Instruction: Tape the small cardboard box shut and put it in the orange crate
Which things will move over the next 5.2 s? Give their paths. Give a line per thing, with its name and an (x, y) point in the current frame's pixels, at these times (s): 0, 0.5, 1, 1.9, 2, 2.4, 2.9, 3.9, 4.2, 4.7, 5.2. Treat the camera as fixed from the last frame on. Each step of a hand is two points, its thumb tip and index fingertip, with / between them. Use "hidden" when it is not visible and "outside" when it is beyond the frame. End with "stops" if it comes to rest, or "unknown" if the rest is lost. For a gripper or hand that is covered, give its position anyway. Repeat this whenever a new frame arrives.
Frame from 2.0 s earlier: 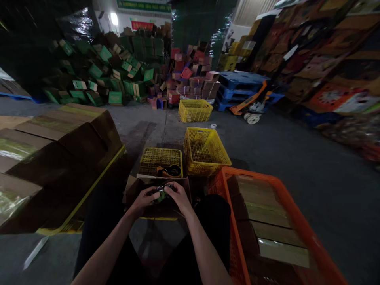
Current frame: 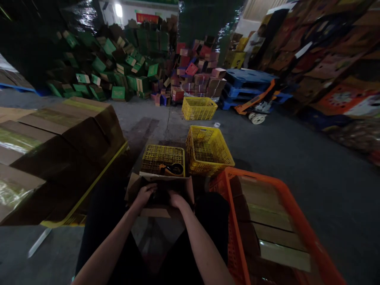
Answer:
dark plastic packet with yellow label: hidden hidden (169, 189) (167, 189) (167, 189) (165, 189) (165, 190) (165, 189) (162, 188) (164, 192) (161, 193)
left hand: (158, 188)/(157, 184) (158, 187)/(157, 184) (158, 185)/(159, 182) (160, 188)/(162, 186) (160, 189)/(161, 186) (159, 189)/(162, 185) (158, 186)/(160, 181) (163, 193)/(163, 184) (158, 185)/(159, 186) (159, 185)/(161, 189) (158, 184)/(153, 194)

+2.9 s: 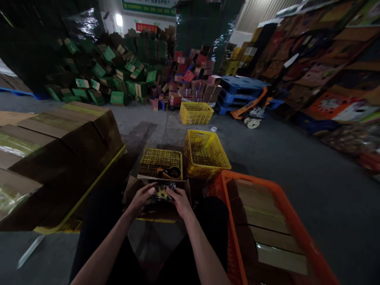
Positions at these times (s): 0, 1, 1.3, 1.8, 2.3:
left hand: (155, 189)/(157, 184) (159, 196)/(160, 187) (155, 188)/(156, 189) (156, 188)/(158, 192) (155, 187)/(150, 197)

